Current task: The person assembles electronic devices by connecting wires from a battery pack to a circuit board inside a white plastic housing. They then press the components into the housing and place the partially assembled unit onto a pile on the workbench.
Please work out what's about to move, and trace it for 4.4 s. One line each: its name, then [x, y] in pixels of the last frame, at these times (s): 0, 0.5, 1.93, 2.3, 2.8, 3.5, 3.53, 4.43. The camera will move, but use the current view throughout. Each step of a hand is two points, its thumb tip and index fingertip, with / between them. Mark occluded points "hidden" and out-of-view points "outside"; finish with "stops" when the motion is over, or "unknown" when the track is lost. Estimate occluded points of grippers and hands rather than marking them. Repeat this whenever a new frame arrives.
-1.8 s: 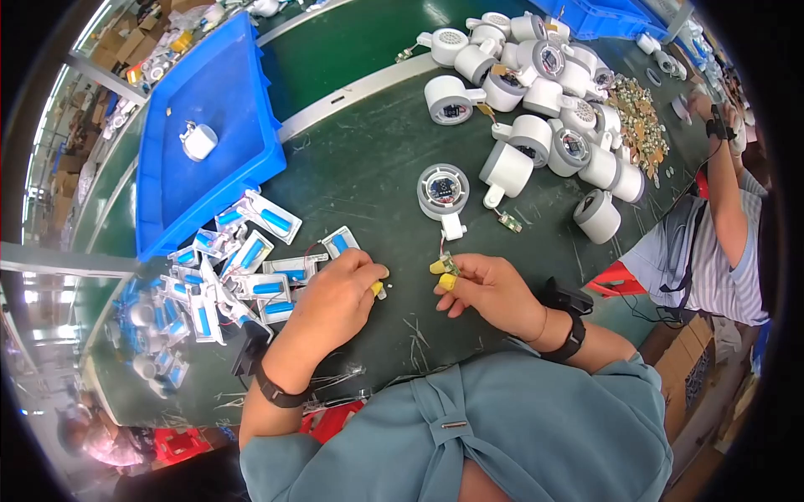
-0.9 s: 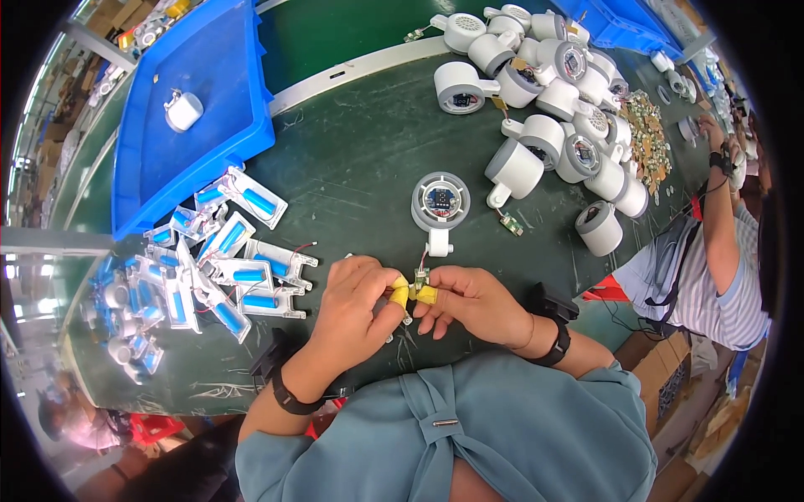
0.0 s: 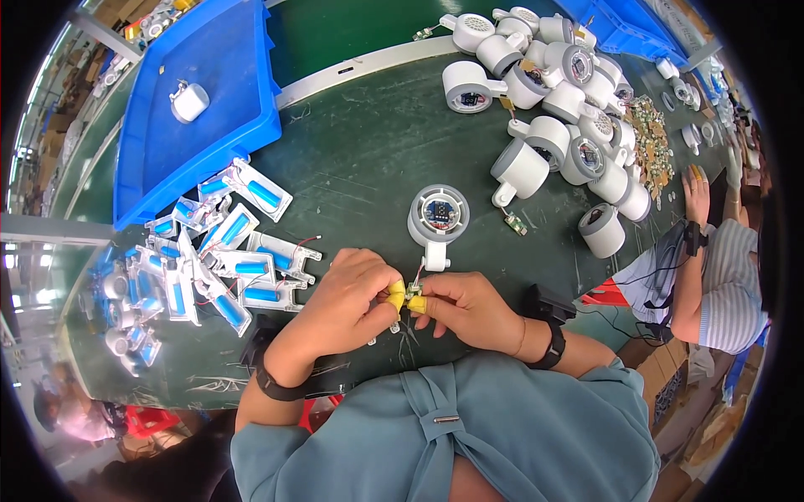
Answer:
white fan head housing with wired circuit board: [438, 215] [442, 206] [435, 218] [435, 222] [205, 307] [120, 319] [118, 322] hidden
white handle shell with blue battery: hidden hidden [334, 280] [326, 284] [197, 356] hidden hidden hidden
left hand: [389, 305]/[393, 288] [394, 305]/[402, 283] [407, 305]/[408, 285] [391, 310]/[402, 287] [169, 346]/[171, 329] [129, 324]/[120, 324] [133, 317]/[124, 314] [296, 245]/[311, 230]
right hand: [421, 300]/[413, 307] [422, 294]/[421, 301] [412, 312]/[418, 301] [407, 328]/[409, 312] [426, 317]/[419, 299] [433, 321]/[421, 304] [433, 339]/[417, 321] [511, 326]/[510, 300]

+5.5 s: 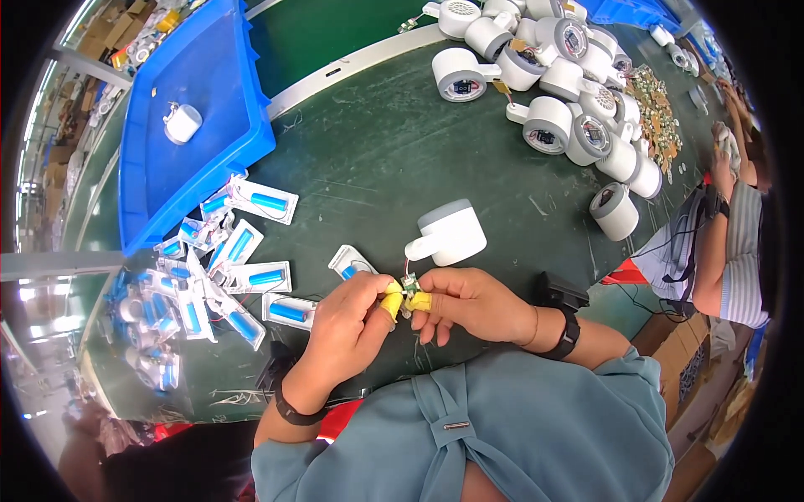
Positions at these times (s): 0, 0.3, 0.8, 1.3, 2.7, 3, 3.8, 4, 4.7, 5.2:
white fan head housing with wired circuit board: [452, 232] [451, 232] [445, 239] [449, 237] [424, 247] [434, 254] [437, 255] [435, 262] [438, 260] [444, 260]
white handle shell with blue battery: [353, 266] [357, 268] [355, 270] [366, 279] [348, 269] [364, 266] [368, 268] [367, 268] [378, 276] [381, 268]
left hand: [386, 304]/[391, 284] [389, 311]/[393, 292] [385, 310]/[390, 296] [399, 317]/[400, 293] [404, 311]/[399, 284] [427, 307]/[417, 281] [416, 319]/[416, 292] [415, 320]/[415, 296] [397, 314]/[395, 292] [398, 314]/[398, 295]
right hand: [426, 302]/[407, 308] [423, 302]/[408, 309] [421, 307]/[419, 313] [424, 300]/[424, 304] [465, 287]/[456, 212] [460, 272]/[427, 223] [442, 294]/[446, 214] [441, 293]/[445, 222] [425, 285]/[449, 221] [435, 293]/[456, 224]

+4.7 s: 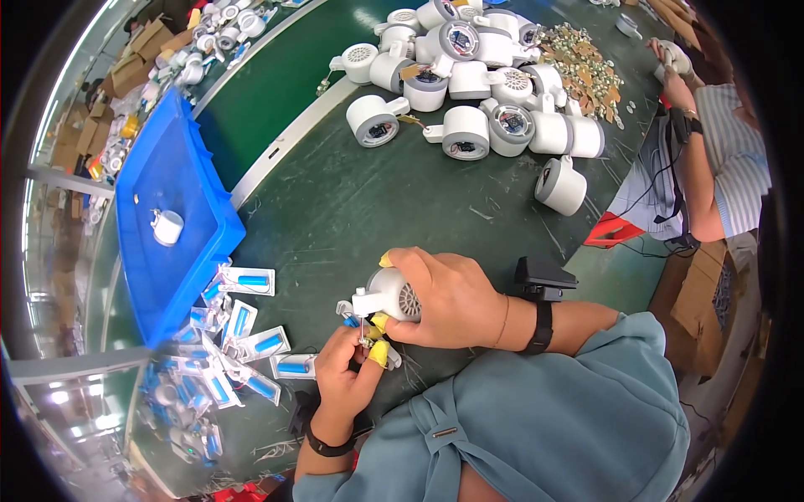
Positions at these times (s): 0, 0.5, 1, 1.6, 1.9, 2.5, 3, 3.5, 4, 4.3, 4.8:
white fan head housing with wired circuit board: [394, 294] [401, 293] [436, 296] [440, 294] [440, 294] [380, 327] [174, 255] [173, 264] stops
white handle shell with blue battery: [354, 320] [355, 313] [385, 327] [387, 327] [389, 326] [241, 295] [162, 269] hidden hidden hidden hidden
white fan head housing with wired circuit board: [372, 120] [372, 120] [372, 120] [372, 120] [372, 120] [372, 120] [372, 120] [331, 136] [366, 163] [394, 206] [392, 225]
white handle shell with blue battery: [250, 281] [250, 281] [250, 281] [250, 281] [250, 281] [250, 281] [250, 281] [250, 281] [282, 285] [350, 323] [361, 323]
left hand: [381, 348]/[372, 330] [383, 348]/[377, 332] [433, 367]/[426, 339] [438, 364]/[431, 341] [439, 365]/[431, 341] [374, 374]/[363, 352] [158, 278]/[155, 267] [241, 321]/[233, 298] [317, 319]/[314, 287] [333, 345]/[328, 319] [342, 313]/[340, 294]
right hand: [393, 318]/[393, 259] [405, 322]/[402, 258] [446, 324]/[427, 257] [449, 325]/[433, 251] [448, 328]/[432, 254] [425, 336]/[400, 266] [418, 323]/[394, 295] [395, 186]/[386, 156] [412, 206]/[414, 194] [447, 261]/[443, 245] [418, 295]/[409, 297]

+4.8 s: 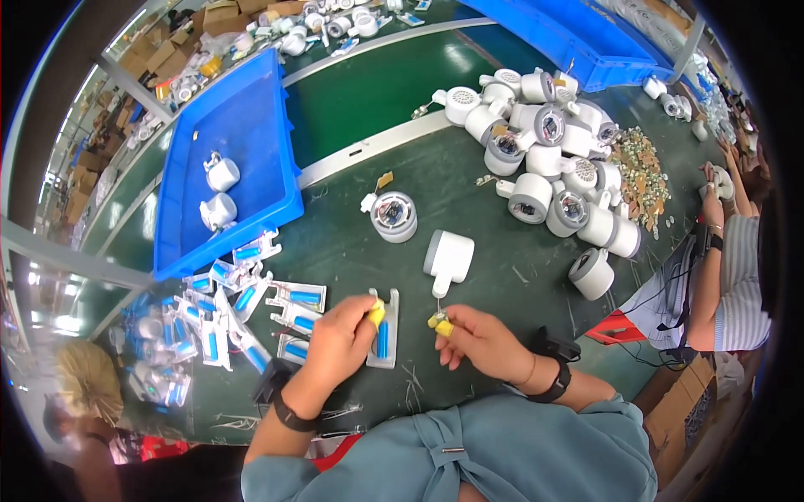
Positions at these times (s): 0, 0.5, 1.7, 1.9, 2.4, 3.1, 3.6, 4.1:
white fan head housing with wired circuit board: [448, 256] [446, 260] [441, 270] [436, 278] [440, 274] [432, 287] [437, 280] [436, 282]
white handle shell with blue battery: [383, 333] [400, 360] [400, 384] [381, 387] [408, 389] [380, 389] [428, 372] [403, 359]
left hand: [368, 317]/[375, 300] [396, 340]/[399, 327] [414, 348]/[414, 334] [409, 353]/[410, 341] [413, 351]/[414, 339] [400, 351]/[405, 336] [409, 351]/[412, 338] [404, 357]/[402, 328]
right hand: [444, 325]/[433, 324] [434, 330]/[424, 329] [440, 345]/[427, 342] [438, 351]/[428, 350] [437, 343]/[434, 338] [432, 354]/[424, 345] [430, 344]/[430, 338] [450, 349]/[442, 329]

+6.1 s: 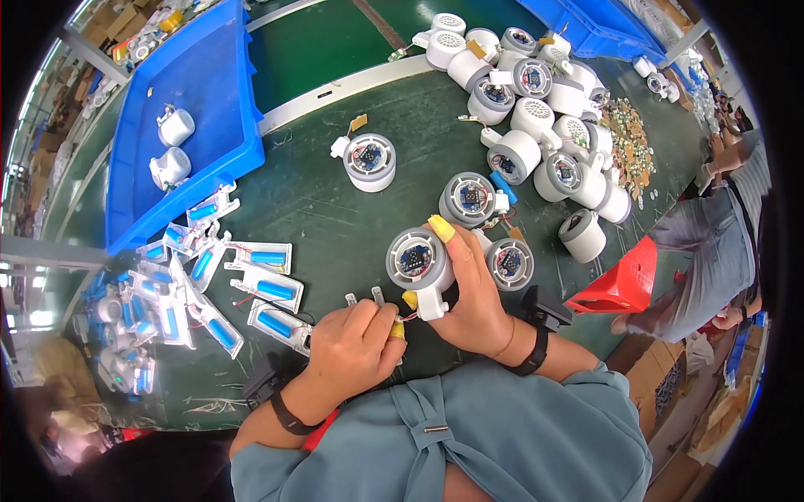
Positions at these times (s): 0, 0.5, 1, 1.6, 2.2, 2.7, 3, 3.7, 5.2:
white fan head housing with wired circuit board: [418, 260] [417, 261] [417, 260] [270, 352] hidden hidden hidden hidden hidden
white handle shell with blue battery: [368, 305] [368, 306] [368, 304] [245, 402] hidden hidden hidden hidden hidden
white fan head housing with wired circuit board: [447, 28] [447, 28] [447, 28] [447, 28] [447, 28] [389, 35] [377, 28] [406, 281] [414, 275]
white handle shell with blue battery: [278, 324] [278, 324] [278, 324] [278, 324] [278, 324] [278, 324] [278, 324] [278, 324] [268, 284]
left hand: [393, 333]/[393, 311] [393, 331]/[394, 312] [394, 332]/[394, 310] [230, 377]/[227, 361] [90, 304]/[76, 297] [364, 60]/[356, 51] [332, 53]/[328, 58] [296, 332]/[288, 312] [306, 331]/[308, 322]
right hand: [416, 293]/[437, 220] [415, 294]/[433, 224] [415, 295]/[434, 222] [411, 340]/[388, 279] [411, 320]/[393, 290] [405, 307]/[390, 283] [402, 308]/[391, 284] [401, 332]/[384, 337] [338, 316]/[328, 328]

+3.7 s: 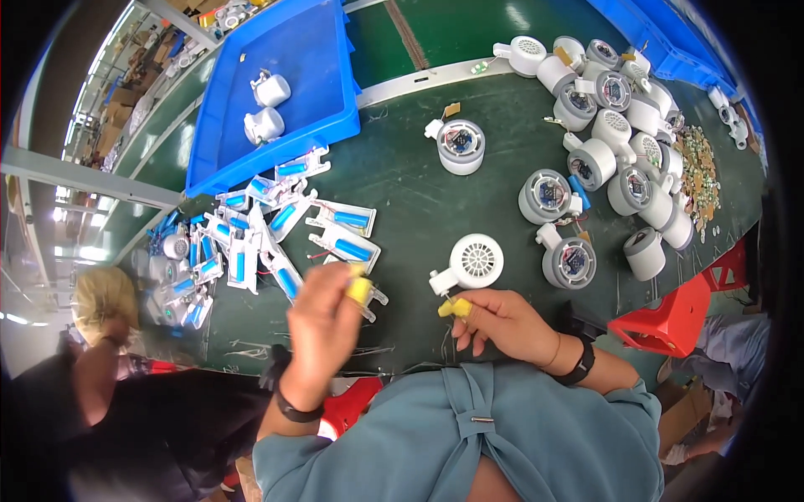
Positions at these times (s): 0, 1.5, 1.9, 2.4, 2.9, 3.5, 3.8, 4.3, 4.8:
white fan head housing with wired circuit board: [476, 261] [481, 249] [460, 239] [463, 239] [460, 243] stops
white handle shell with blue battery: [358, 289] [346, 242] [363, 276] [364, 278] [362, 282] [358, 288] [350, 278] [352, 272] [352, 269]
left hand: [362, 292]/[359, 271] [371, 293]/[374, 286] [402, 301]/[406, 284] [407, 304]/[411, 289] [404, 305]/[404, 297] [406, 304]/[411, 289] [402, 306]/[404, 283] [406, 299]/[404, 279] [407, 299]/[401, 276]
right hand: [461, 311]/[443, 314] [404, 286]/[391, 296] [437, 292]/[419, 300] [438, 302]/[424, 308] [433, 305]/[426, 304] [426, 301]/[431, 299] [433, 310]/[434, 305] [455, 283]/[477, 218] [454, 279]/[474, 220]

